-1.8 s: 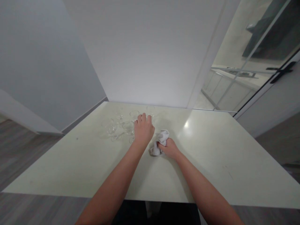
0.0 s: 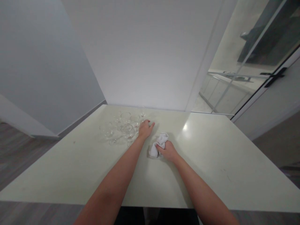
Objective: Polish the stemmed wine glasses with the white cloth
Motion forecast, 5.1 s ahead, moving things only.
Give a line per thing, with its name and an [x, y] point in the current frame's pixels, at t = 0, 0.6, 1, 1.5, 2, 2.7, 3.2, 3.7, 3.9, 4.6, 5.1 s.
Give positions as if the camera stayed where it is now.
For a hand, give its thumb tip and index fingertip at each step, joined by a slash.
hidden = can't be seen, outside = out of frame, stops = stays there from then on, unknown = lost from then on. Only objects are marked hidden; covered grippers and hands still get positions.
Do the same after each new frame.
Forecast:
white cloth: [158, 145] [165, 140] [161, 139] [156, 139] [163, 141] [166, 136] [163, 136] [166, 138] [168, 139] [165, 141] [165, 141]
clear stemmed wine glass: [129, 133] [129, 133] [129, 133] [129, 133] [129, 133] [129, 133] [129, 133] [129, 133] [129, 133] [155, 134] [162, 135]
left hand: [153, 123]/[150, 122] [164, 137]/[166, 136] [150, 131]/[152, 132] [154, 136]/[154, 137] [156, 131]/[150, 135] [166, 152]/[174, 149] [170, 150]/[170, 142] [151, 141]/[144, 133] [135, 134]/[115, 126] [162, 137]/[154, 127] [160, 137]/[163, 131]
right hand: [156, 146]/[157, 147] [164, 136]/[163, 135] [177, 133]/[170, 133] [162, 141]/[163, 138] [177, 137]/[176, 135] [165, 141]/[165, 132] [158, 146]/[160, 143] unknown

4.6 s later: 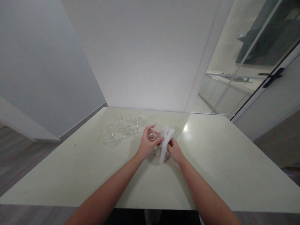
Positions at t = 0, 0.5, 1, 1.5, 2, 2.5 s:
white cloth: [165, 142] [166, 143] [168, 144] [172, 139] [170, 140] [173, 140]
clear stemmed wine glass: [156, 136] [163, 136] [166, 137] [166, 137] [168, 136] [168, 141]
left hand: [162, 138]/[154, 129] [160, 138]/[163, 132] [163, 145]/[164, 135] [165, 146]/[162, 145] [171, 162]/[173, 164] [163, 149]/[168, 140]
right hand: [164, 141]/[162, 136] [162, 142]/[164, 136] [164, 145]/[166, 137] [162, 146]/[165, 137] [165, 145]/[171, 133] [167, 141]/[167, 137]

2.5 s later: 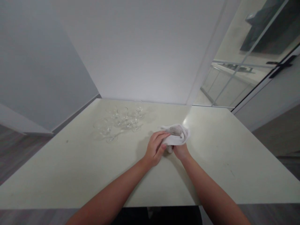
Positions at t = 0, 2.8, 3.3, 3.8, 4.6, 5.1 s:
clear stemmed wine glass: [172, 137] [170, 144] [169, 143] [166, 137] stops
left hand: [165, 145]/[170, 135] [170, 144]/[170, 131] [170, 144]/[168, 130] [168, 142]/[164, 128] [167, 144]/[164, 129] [166, 144]/[164, 133]

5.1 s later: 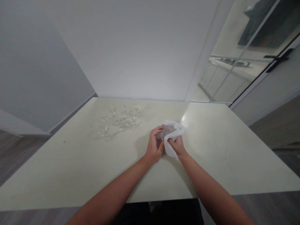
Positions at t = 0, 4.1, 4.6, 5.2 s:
white cloth: [173, 136] [180, 138] [173, 138] [173, 138]
left hand: [165, 141]/[163, 130] [169, 141]/[168, 127] [165, 137]/[163, 128] [169, 143]/[164, 127]
right hand: [167, 136]/[169, 130] [173, 130]/[168, 130] [171, 134]/[167, 133] [167, 141]/[167, 139]

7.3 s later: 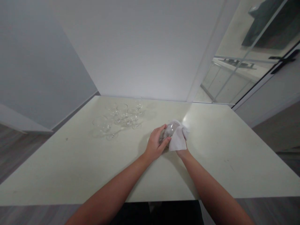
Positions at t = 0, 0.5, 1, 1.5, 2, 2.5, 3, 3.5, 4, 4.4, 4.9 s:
white cloth: [174, 136] [173, 137] [177, 132] [175, 133] [173, 135] [173, 135] [175, 137] [174, 135] [173, 136] [179, 133] [176, 131]
clear stemmed wine glass: [169, 131] [163, 129] [160, 127] [163, 133] [165, 136] [165, 135] [167, 136] [167, 135] [167, 136] [168, 134] [162, 128]
left hand: [169, 139]/[166, 126] [163, 132]/[160, 123] [163, 132]/[155, 118] [165, 139]/[165, 122] [164, 142]/[168, 126] [166, 139]/[168, 125] [167, 140]/[170, 126] [166, 140]/[169, 126] [165, 141]/[170, 127] [169, 141]/[170, 127] [166, 134]/[158, 124]

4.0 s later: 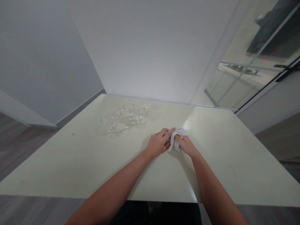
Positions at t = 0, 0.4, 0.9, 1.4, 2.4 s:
white cloth: [177, 137] [182, 135] [181, 132] [185, 131] [213, 125]
clear stemmed wine glass: [171, 137] [172, 136] [166, 129] [183, 127] [192, 123]
left hand: [169, 142]/[175, 129] [173, 142]/[175, 129] [171, 135]/[163, 125] [169, 141]/[176, 134] [168, 146]/[169, 151]
right hand: [174, 135]/[171, 134] [186, 128]/[184, 128] [177, 132]/[177, 129] [179, 130]/[183, 125] [215, 120]/[216, 118]

